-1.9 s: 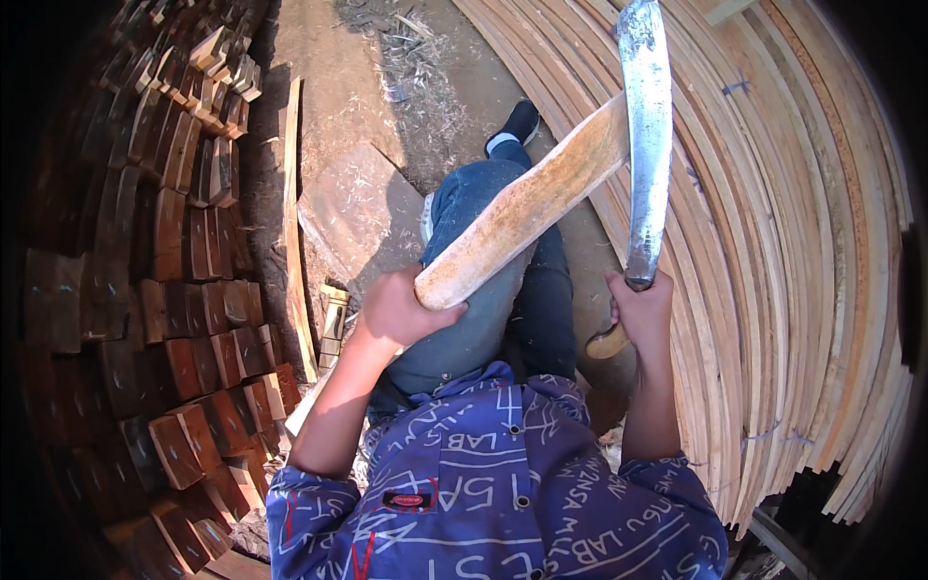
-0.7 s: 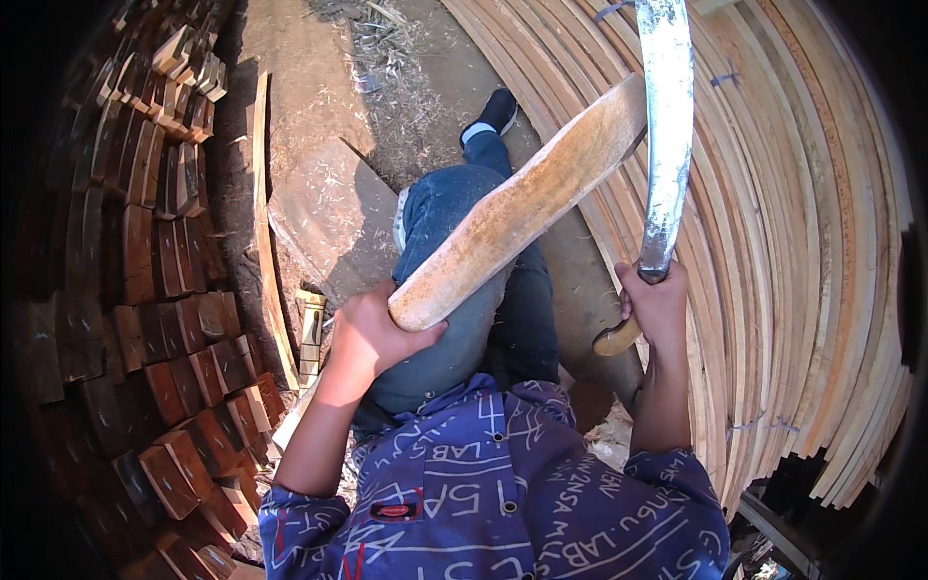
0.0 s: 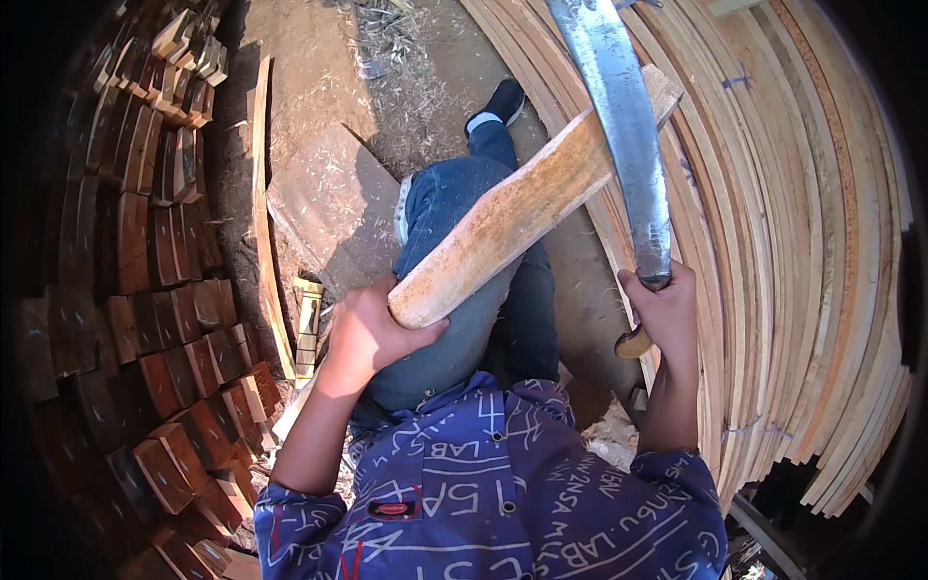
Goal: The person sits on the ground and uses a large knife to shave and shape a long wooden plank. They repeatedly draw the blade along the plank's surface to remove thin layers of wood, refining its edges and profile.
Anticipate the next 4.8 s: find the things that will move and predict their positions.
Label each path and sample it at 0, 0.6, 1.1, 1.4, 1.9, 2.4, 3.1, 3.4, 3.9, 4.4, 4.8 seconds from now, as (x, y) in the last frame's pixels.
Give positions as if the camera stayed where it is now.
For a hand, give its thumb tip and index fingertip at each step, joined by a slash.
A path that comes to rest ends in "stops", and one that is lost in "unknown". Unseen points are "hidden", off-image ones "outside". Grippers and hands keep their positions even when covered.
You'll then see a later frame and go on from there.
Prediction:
machete with wooden handle: (638, 159) (605, 168) (621, 164) (543, 189) (646, 153) (653, 151) (677, 147) (655, 152) (625, 160) (588, 176) (588, 170)
right hand: (622, 278)/(628, 286) (603, 282)/(613, 291) (617, 282)/(625, 289) (596, 302)/(607, 307) (631, 273)/(641, 286) (616, 278)/(621, 280) (628, 276)/(635, 284) (631, 279)/(642, 291) (613, 288)/(625, 297) (609, 291)/(619, 297) (614, 283)/(625, 290)

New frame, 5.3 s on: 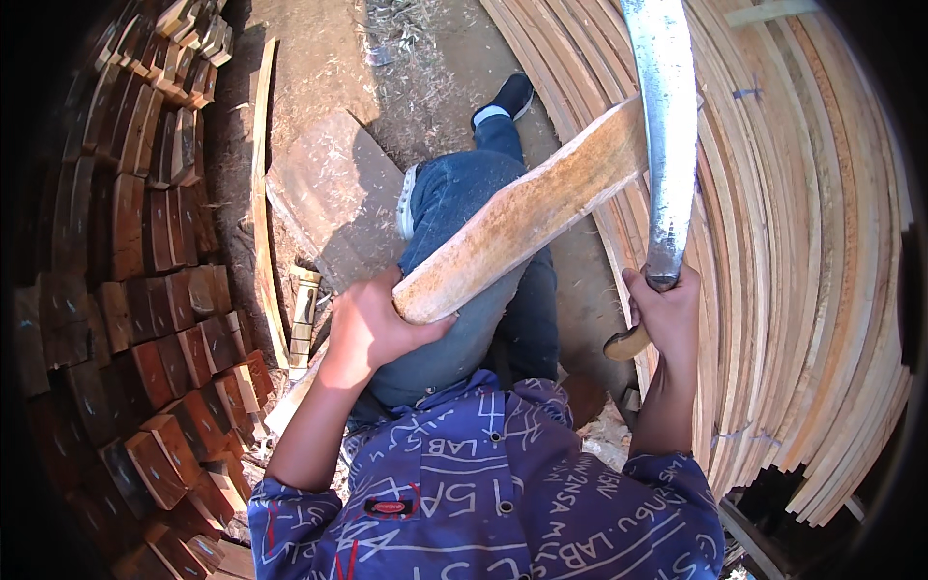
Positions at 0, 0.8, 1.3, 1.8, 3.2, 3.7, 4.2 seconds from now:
long pale wooden plank: (506, 225) (506, 222) (499, 227) (501, 219) (495, 229) (471, 192) (513, 180)
machete with wooden handle: (671, 157) (643, 157) (592, 162) (616, 156) (568, 167) (545, 153) (576, 157)
left hand: (446, 320)/(403, 291) (446, 319)/(402, 292) (438, 320)/(402, 288) (443, 321)/(401, 292) (441, 324)/(402, 297) (399, 329)/(364, 290) (437, 294)/(402, 257)
right hand: (622, 280)/(628, 284) (605, 285)/(610, 287) (591, 284)/(597, 287) (610, 283)/(616, 284) (562, 295)/(572, 295) (533, 272)/(545, 264) (582, 287)/(604, 280)

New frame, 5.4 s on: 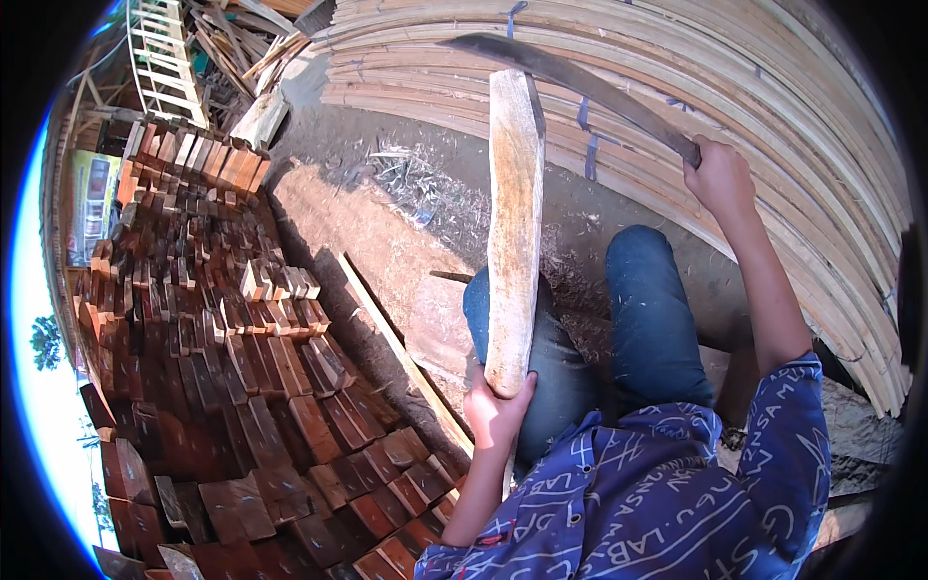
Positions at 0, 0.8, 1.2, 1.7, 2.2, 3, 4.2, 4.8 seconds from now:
long pale wooden plank: (513, 261) (510, 254) (533, 257) (533, 262) (530, 288) (529, 265) (516, 265) (521, 264)
machete with wooden handle: (597, 90) (612, 154) (580, 137) (529, 171) (496, 244) (500, 170) (498, 190) (511, 188)
right hand: (685, 167)/(694, 165) (652, 249)/(660, 254) (640, 269)/(657, 273) (599, 271)/(614, 268) (599, 289)/(609, 274) (604, 260)/(605, 242) (611, 272)/(610, 249) (615, 280)/(612, 257)

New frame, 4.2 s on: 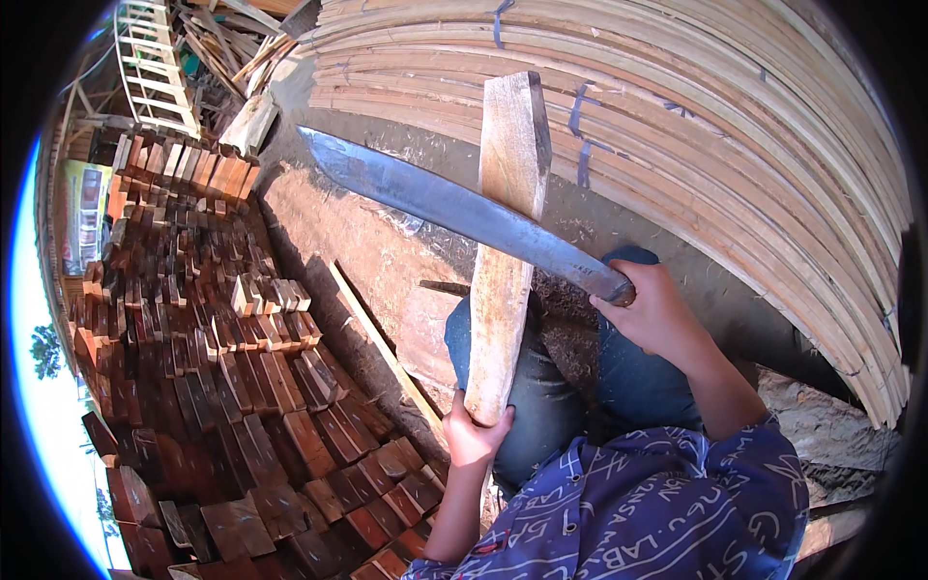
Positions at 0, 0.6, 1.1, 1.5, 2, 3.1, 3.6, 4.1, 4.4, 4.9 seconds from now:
long pale wooden plank: (502, 287) (507, 286) (506, 302) (514, 291) (525, 298) (534, 299) (539, 302) stops
machete with wooden handle: (478, 216) (493, 213) (481, 259) (490, 223) (510, 238) (564, 161) (570, 153) (546, 210) (554, 179) (556, 190)
right hand: (599, 305)/(599, 278) (603, 312)/(600, 286) (602, 318)/(599, 290) (604, 306)/(605, 283) (625, 309)/(626, 284) (641, 301)/(643, 285) (641, 300)/(649, 288) (632, 313)/(635, 298) (629, 306)/(633, 294) (631, 315)/(634, 303)

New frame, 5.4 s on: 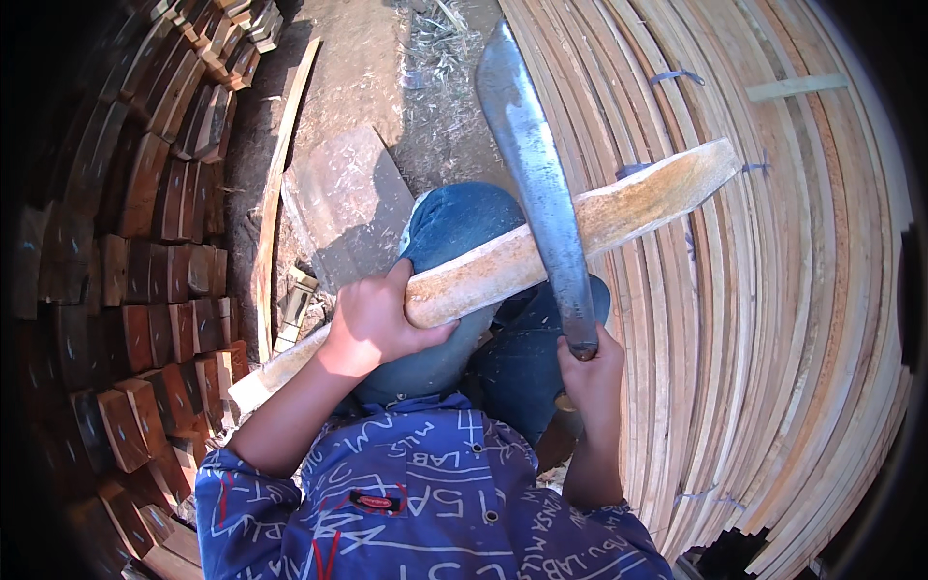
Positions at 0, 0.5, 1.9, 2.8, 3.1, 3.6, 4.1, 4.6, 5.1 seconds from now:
long pale wooden plank: (515, 258) (505, 272) (526, 248) (530, 219) (521, 217) (513, 190) (507, 191) (494, 209) (468, 237)
machete with wooden handle: (550, 210) (524, 220) (557, 190) (476, 227) (627, 168) (482, 202) (686, 158) (473, 229) (491, 208)
left hand: (443, 324)/(404, 287) (444, 325)/(405, 288) (449, 322)/(409, 285) (437, 313)/(400, 283) (429, 309)/(405, 272) (405, 308)/(406, 274) (401, 305)/(406, 274) (366, 329)/(368, 318) (384, 347)/(381, 332)
right hand: (565, 335)/(575, 325) (559, 340)/(567, 334) (555, 336)/(569, 325) (566, 299)/(580, 300) (630, 282)/(638, 292) (566, 280)/(578, 276) (659, 268)/(664, 270) (557, 308)/(563, 302) (583, 293)/(592, 287)

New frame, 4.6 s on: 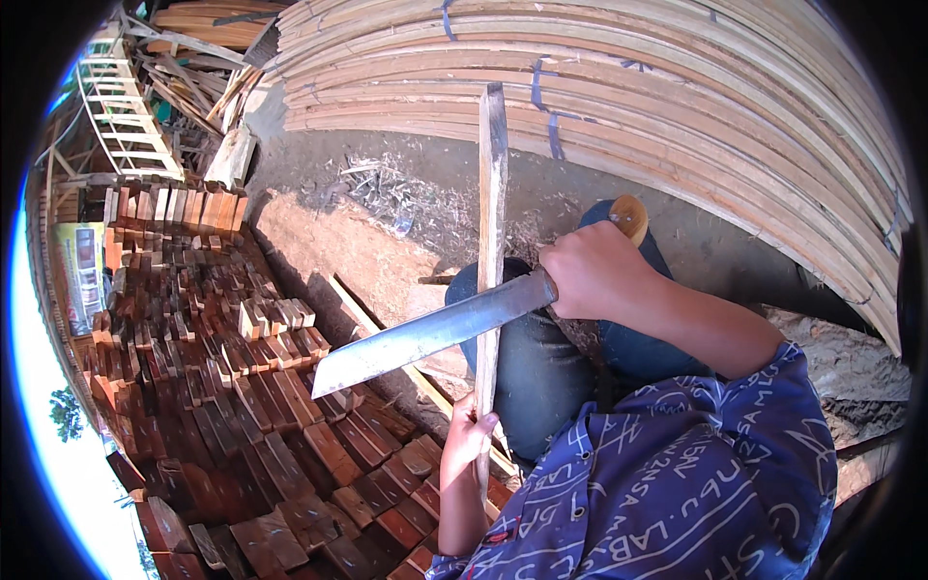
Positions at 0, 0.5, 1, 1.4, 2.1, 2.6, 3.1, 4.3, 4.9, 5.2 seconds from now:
long pale wooden plank: (490, 265) (499, 298) (503, 273) (489, 261) (498, 271) (492, 265) (511, 267) (492, 273) (543, 302) (550, 314)
machete with wooden handle: (457, 322) (465, 287) (481, 191) (457, 304) (562, 62) (452, 313) (599, 83) (603, 55) (473, 190) (503, 216)
left hand: (495, 413)/(497, 403) (522, 411)/(517, 402) (524, 407)/(518, 395) (522, 406)/(516, 397) (524, 402)/(515, 390) (521, 406)/(514, 400) (532, 402)/(517, 387) (529, 398)/(513, 385) (506, 433)/(509, 414) (524, 440)/(520, 411)
right hand: (567, 288)/(569, 276) (583, 246)/(587, 232) (603, 243)/(612, 238) (576, 271)/(580, 257) (632, 169)/(646, 174) (567, 272)/(569, 255) (642, 206)/(655, 216) (640, 160)/(652, 171) (599, 311)/(620, 304) (595, 311)/(618, 309)

